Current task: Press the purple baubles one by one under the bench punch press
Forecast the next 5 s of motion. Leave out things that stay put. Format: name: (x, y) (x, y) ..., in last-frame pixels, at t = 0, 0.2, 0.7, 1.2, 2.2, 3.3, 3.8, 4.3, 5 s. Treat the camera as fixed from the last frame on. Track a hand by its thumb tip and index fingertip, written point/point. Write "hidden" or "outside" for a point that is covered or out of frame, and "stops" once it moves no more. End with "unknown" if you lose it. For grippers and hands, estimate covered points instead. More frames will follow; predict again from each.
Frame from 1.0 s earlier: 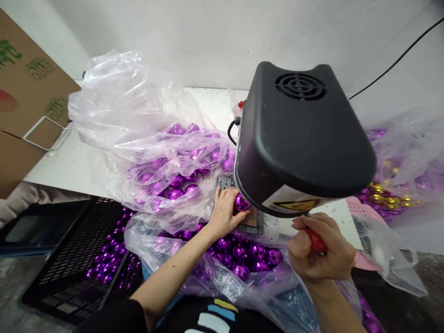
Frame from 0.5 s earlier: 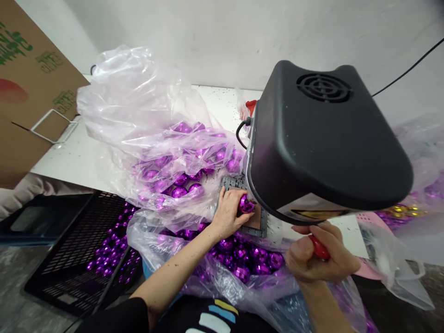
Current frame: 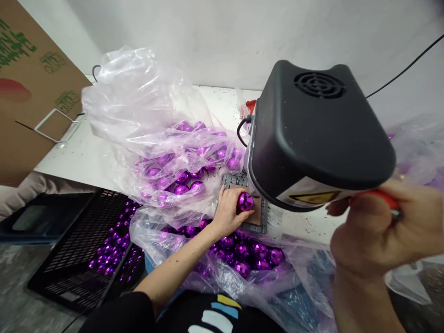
press lever with red grip: (367, 208) (399, 188) (390, 184) (390, 180) hidden hidden (391, 154) (393, 154) (394, 156)
purple bauble: (245, 202) (236, 221) hidden hidden hidden hidden hidden hidden hidden
purple bauble: (197, 189) (197, 189) (199, 189) (211, 183) (202, 204) (210, 182) (228, 198) (236, 196) (247, 199)
left hand: (250, 209)/(247, 193) (238, 231)/(241, 208) (199, 185)/(203, 180) (216, 192)/(214, 171) (192, 203)/(204, 198) (212, 177)/(211, 174) (231, 196)/(227, 192) (243, 198)/(240, 190) (253, 206)/(251, 194)

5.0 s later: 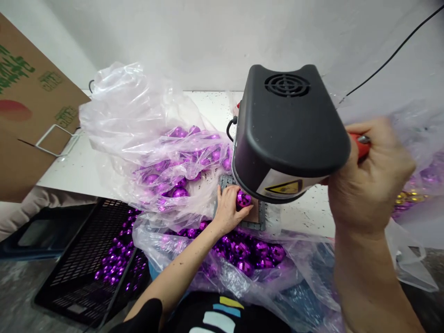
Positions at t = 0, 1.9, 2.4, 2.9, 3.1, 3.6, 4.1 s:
press lever with red grip: (360, 145) hidden hidden (360, 184) (361, 185) (364, 169) (361, 143)
purple bauble: hidden hidden hidden hidden (202, 178) (220, 210) (227, 200)
left hand: (250, 205)/(246, 193) (251, 206)/(246, 191) (247, 278)/(240, 238) (195, 178)/(195, 172) (208, 182)/(202, 172) (213, 202)/(222, 194) (227, 197)/(228, 192)

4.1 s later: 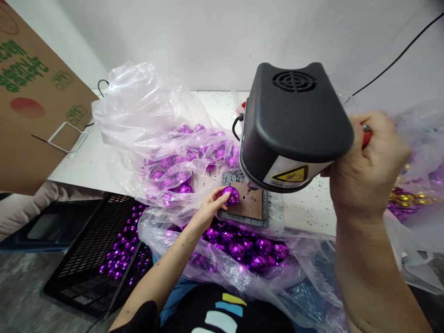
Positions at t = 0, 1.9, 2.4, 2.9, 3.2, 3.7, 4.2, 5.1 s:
press lever with red grip: (365, 136) (324, 226) (313, 226) (355, 182) (371, 151) (368, 148) (366, 144) (365, 136)
purple bauble: (231, 196) (246, 196) (247, 196) (247, 196) (244, 238) hidden hidden hidden
purple bauble: hidden hidden hidden hidden hidden (209, 162) (215, 184) (225, 194)
left hand: (231, 193)/(232, 189) (253, 204)/(251, 190) (253, 204)/(251, 190) (252, 201)/(249, 188) (246, 244)/(250, 221) (208, 172)/(217, 162) (217, 185)/(219, 173) (231, 195)/(229, 186)
right hand: (346, 116)/(332, 134) (298, 221)/(301, 209) (291, 219)/(294, 210) (337, 182)/(323, 179) (346, 137)/(330, 139) (342, 132)/(334, 137) (337, 128)/(330, 133) (346, 121)/(327, 132)

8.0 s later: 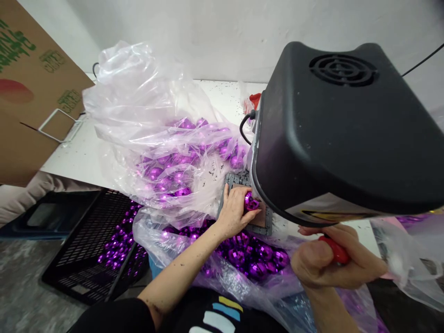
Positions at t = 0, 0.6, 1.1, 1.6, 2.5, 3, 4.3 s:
press lever with red grip: (334, 250) (403, 223) (436, 193) (437, 193) (436, 158) (435, 155) (440, 158)
purple bauble: hidden hidden hidden hidden (211, 180) (214, 178) (242, 197)
pinkish clear plastic bag of baubles: (157, 127) (157, 127) (157, 127) (170, 141) (167, 135) (165, 128) (165, 128)
left hand: (257, 209)/(255, 193) (257, 215)/(250, 194) (245, 254)/(247, 233) (151, 160)/(154, 160) (181, 160)/(185, 141) (218, 183)/(212, 176) (246, 205)/(241, 186)
right hand: (308, 236)/(313, 226) (373, 218)/(359, 199) (397, 171)/(370, 160) (400, 167)/(376, 165) (393, 131)/(373, 147) (396, 126)/(375, 144) (420, 131)/(375, 148)

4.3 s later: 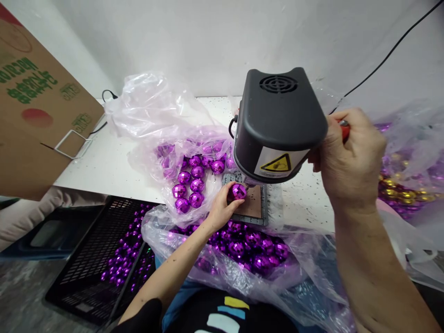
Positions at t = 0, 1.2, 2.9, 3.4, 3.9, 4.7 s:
press lever with red grip: (343, 130) (346, 133) (293, 215) (315, 190) (354, 145) (344, 128)
purple bauble: (238, 192) (247, 194) (247, 195) hidden hidden hidden
purple bauble: (196, 199) (196, 199) (196, 199) (196, 199) (200, 197) (237, 192)
left hand: (243, 198)/(237, 182) (252, 200)/(248, 188) (252, 201)/(249, 188) (253, 249)/(256, 227) (201, 202)/(200, 189) (243, 194)/(242, 187)
right hand: (323, 115)/(315, 131) (320, 124)/(314, 135) (280, 204)/(279, 208) unknown

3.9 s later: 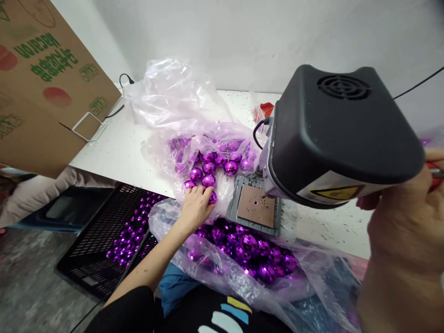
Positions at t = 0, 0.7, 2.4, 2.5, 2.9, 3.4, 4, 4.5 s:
press lever with red grip: (434, 175) (426, 152) hidden (345, 246) (337, 244) (387, 223) (425, 184) (426, 175)
purple bauble: (210, 196) (251, 197) (259, 201) (259, 201) (258, 203) (259, 201) hidden hidden
left hand: (210, 201)/(211, 188) (257, 200)/(256, 192) (265, 209)/(264, 192) (265, 209)/(264, 192) (266, 209)/(265, 195) (265, 207)/(262, 193) (254, 260)/(260, 242) (211, 193)/(219, 191)
right hand: (399, 157)/(375, 155) (406, 131)/(371, 149) unknown

